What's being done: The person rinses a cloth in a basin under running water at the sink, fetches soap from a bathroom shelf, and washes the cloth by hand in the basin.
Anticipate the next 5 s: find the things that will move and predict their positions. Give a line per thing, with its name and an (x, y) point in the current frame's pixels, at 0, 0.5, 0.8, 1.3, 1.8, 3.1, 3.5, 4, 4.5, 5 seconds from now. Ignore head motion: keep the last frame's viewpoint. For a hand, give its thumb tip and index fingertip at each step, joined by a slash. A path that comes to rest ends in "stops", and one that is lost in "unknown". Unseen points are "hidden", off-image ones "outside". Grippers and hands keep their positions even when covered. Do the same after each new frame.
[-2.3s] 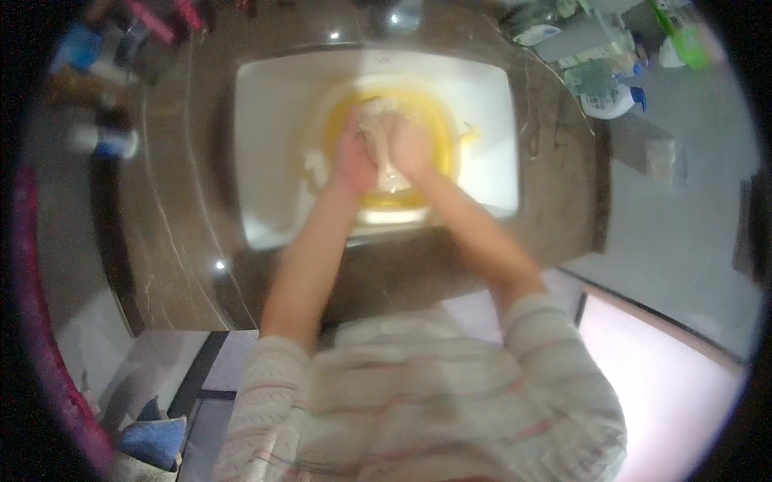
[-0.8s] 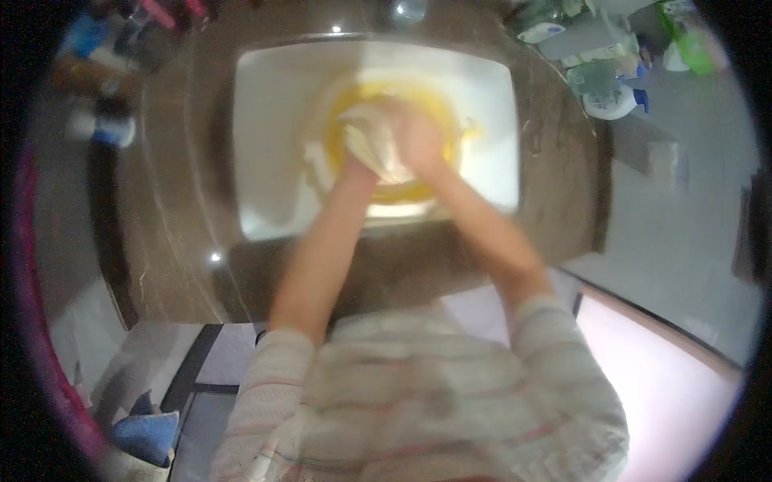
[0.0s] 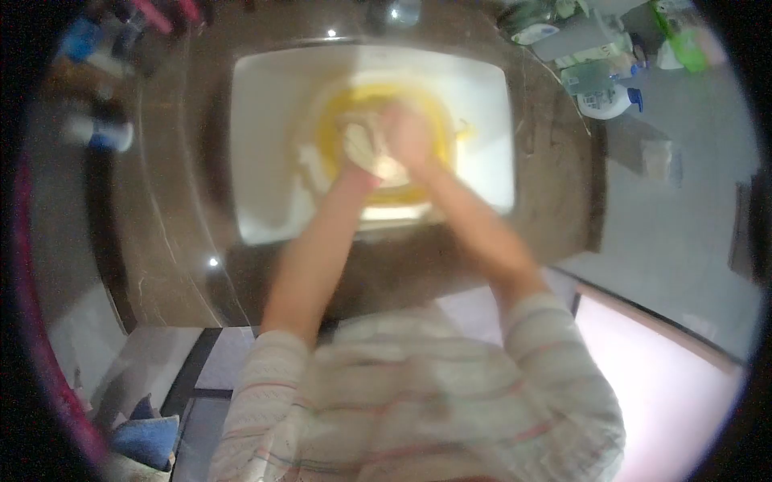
cream patterned cloth: (367, 142) (378, 124) (369, 129) (375, 130) (378, 127) (396, 139) (395, 153) (424, 134) (375, 156) (383, 148)
left hand: (389, 132)/(400, 116) (359, 114)/(386, 106) (362, 109)/(390, 102) (366, 115)/(389, 106) (361, 120)/(382, 113) (379, 116)/(385, 114) (388, 121)/(400, 126) (434, 166)/(429, 147) (358, 131)/(380, 122) (362, 120)/(386, 116)
right hand: (379, 123)/(380, 125) (381, 127)/(385, 128) (389, 122)/(392, 128) (399, 108)/(403, 111) (378, 121)/(384, 129) (428, 101)/(426, 115) (400, 114)/(397, 129) (427, 117)/(409, 119) (371, 133)/(380, 135) (400, 116)/(398, 130)

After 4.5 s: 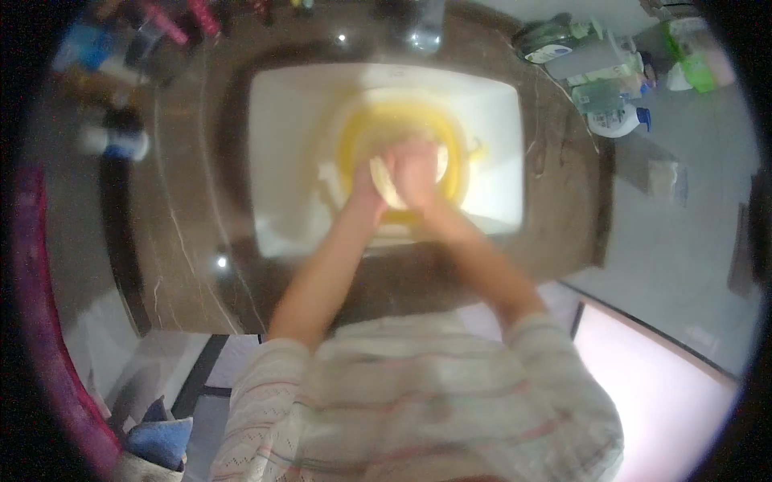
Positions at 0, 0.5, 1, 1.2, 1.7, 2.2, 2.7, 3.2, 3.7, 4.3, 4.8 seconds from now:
cream patterned cloth: (388, 175) (396, 167) (387, 149) (382, 175) (393, 166) (406, 165) (392, 168) (389, 171) (404, 140) (400, 158) (398, 181)
left hand: (372, 148)/(393, 140) (376, 138)/(399, 135) (382, 151)/(398, 142) (377, 147)/(392, 140) (374, 142)/(393, 132) (388, 145)/(404, 136) (388, 141)/(402, 140) (389, 145)/(407, 138) (390, 140)/(410, 136) (384, 144)/(405, 137) (380, 158)/(402, 155)
right hand: (385, 153)/(393, 155) (414, 138)/(411, 150) (383, 163)/(390, 165) (380, 156)/(384, 154) (388, 144)/(407, 108) (426, 136)/(422, 136) (399, 149)/(403, 150) (395, 141)/(400, 146) (400, 146)/(403, 148) (411, 161)/(420, 141) (421, 168)/(418, 154)

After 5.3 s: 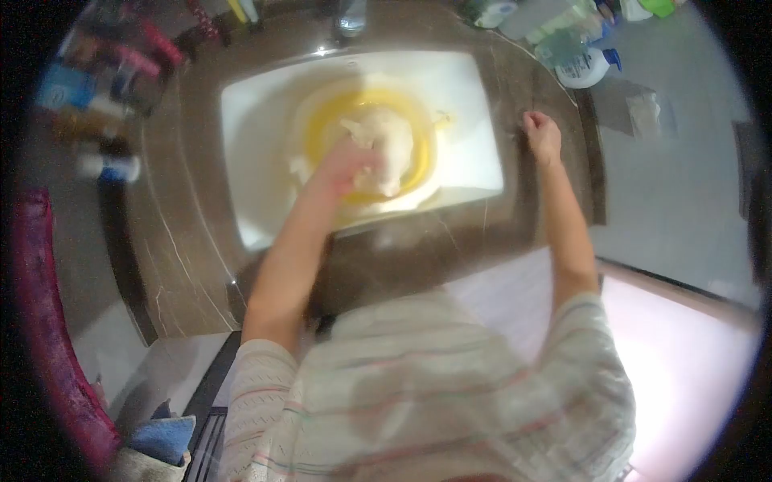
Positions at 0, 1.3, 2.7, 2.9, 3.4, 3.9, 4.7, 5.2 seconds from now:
cream patterned cloth: (384, 147) (368, 139) (342, 145) (362, 162) (361, 157) (344, 143) (366, 166) (351, 142)
left hand: (380, 158)/(383, 137) (342, 135)/(336, 126) (346, 134)/(355, 128) (349, 134)/(358, 132) (344, 135)/(343, 135) (338, 133)/(352, 130) (343, 137)/(357, 133) (352, 132)/(362, 127)
right hand: (527, 116)/(529, 113) (395, 143)/(389, 130) (333, 138)/(336, 132) (343, 131)/(347, 126) (359, 135)/(366, 136) (324, 152)/(328, 143) (347, 137)/(349, 137) (344, 136)/(344, 138)

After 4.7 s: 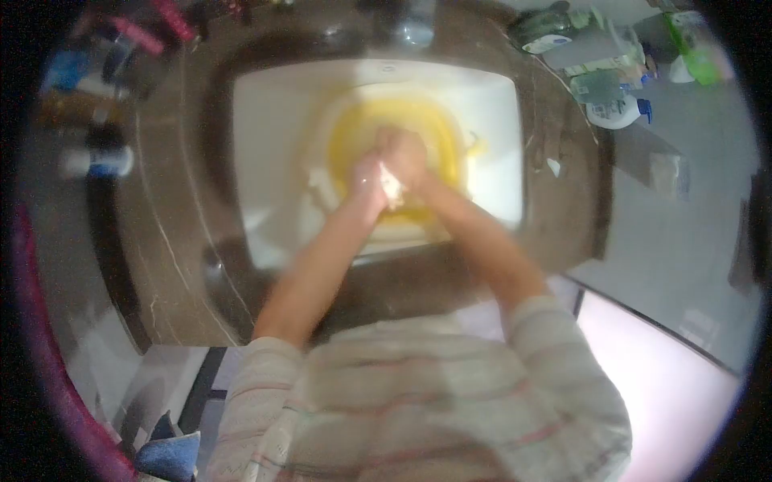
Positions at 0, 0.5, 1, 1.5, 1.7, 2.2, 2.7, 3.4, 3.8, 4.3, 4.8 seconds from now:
cream patterned cloth: (390, 183) (377, 155) (400, 164) (373, 154) (388, 180) (388, 163) (394, 147) (401, 148) (388, 181) (391, 165) (390, 168)
left hand: (366, 145)/(382, 144) (377, 141)/(389, 138) (376, 128)/(383, 129) (369, 139)/(378, 136) (381, 148)/(384, 145) (382, 134)/(378, 134) (378, 140)/(365, 125) (372, 142)/(371, 133) (368, 143)/(378, 138) (397, 120)/(401, 127) (370, 144)/(363, 139)
right hand: (376, 151)/(377, 151) (375, 152)/(374, 153) (399, 126)/(406, 130) (366, 153)/(371, 150) (372, 140)/(382, 140) (389, 147)/(395, 144) (407, 132)/(414, 122) (418, 128)/(415, 129) (371, 138)/(374, 143) (398, 154)/(387, 125) (397, 144)/(402, 142)

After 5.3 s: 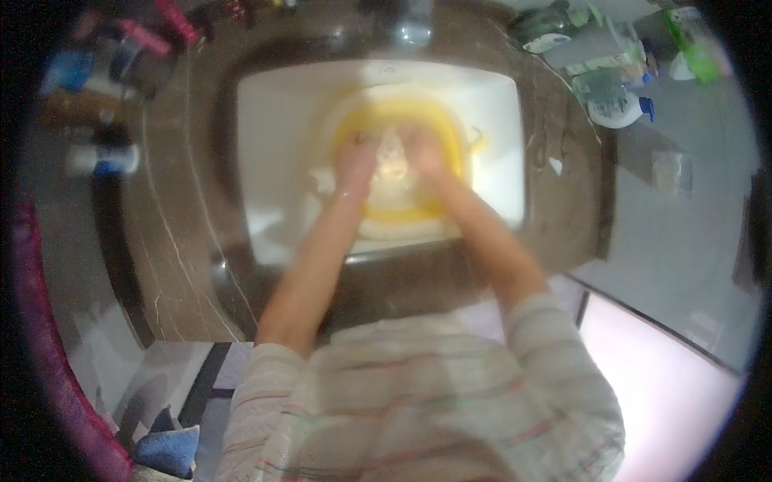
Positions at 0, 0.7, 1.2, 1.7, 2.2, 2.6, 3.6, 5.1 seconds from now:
cream patterned cloth: (391, 157) (384, 171) (386, 177) (398, 156) (419, 165) (433, 158) (316, 121) (299, 162)
yellow and white plastic basin: (397, 160) (397, 160) (397, 160) (397, 160) (397, 160) (397, 160) (403, 154) (455, 156)
left hand: (374, 139)/(368, 132) (369, 147)/(370, 141) (370, 142)/(373, 142) (374, 147)/(380, 152) (393, 143)/(412, 143) (414, 143)/(441, 137) (337, 148)/(323, 139) (319, 189)/(313, 180)
right hand: (403, 132)/(406, 134) (379, 138)/(385, 137) (378, 147)/(383, 150) (418, 143)/(421, 140) (444, 144)/(437, 145) (451, 104)/(426, 98) (475, 174)/(489, 157) (521, 109)/(522, 81)

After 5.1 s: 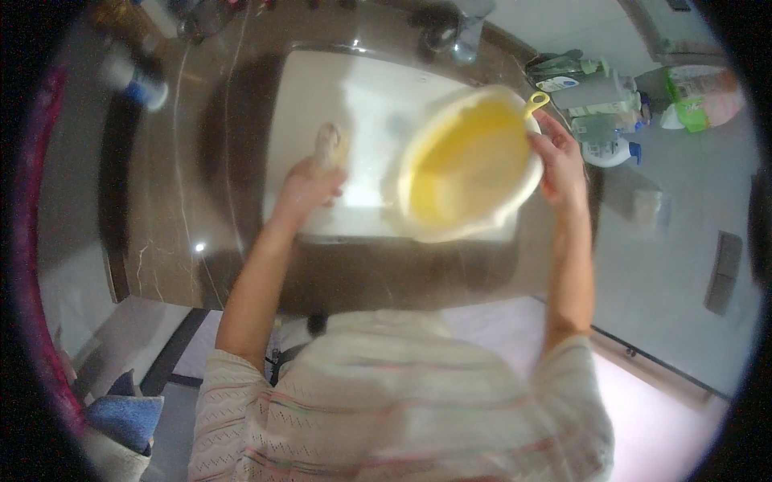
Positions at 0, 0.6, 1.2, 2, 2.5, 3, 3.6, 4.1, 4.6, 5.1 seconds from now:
cream patterned cloth: (329, 148) (337, 152) (280, 136) (284, 127) (343, 124) (344, 125) (399, 125) (410, 153) (420, 120) (420, 140)
yellow and white plastic basin: (470, 165) (435, 200) (394, 181) (391, 187) (417, 166) (418, 153) (411, 160) stops
left hand: (344, 175)/(337, 167) (351, 175)/(352, 169) (311, 167)/(310, 153) (312, 159)/(313, 151) (351, 156)/(352, 143) (355, 144)/(342, 130) (402, 135)/(403, 131) (390, 133)/(389, 131) (421, 138)/(412, 124) (411, 140)/(410, 135)
right hand: (530, 134)/(533, 113) (512, 202)/(504, 192) (421, 134)/(418, 121) (435, 152)/(435, 161) (477, 146)/(475, 152) (492, 97)/(504, 82) (490, 8)/(494, 3) (428, 148)/(423, 134) (431, 124)/(425, 111) (442, 122)/(434, 117)

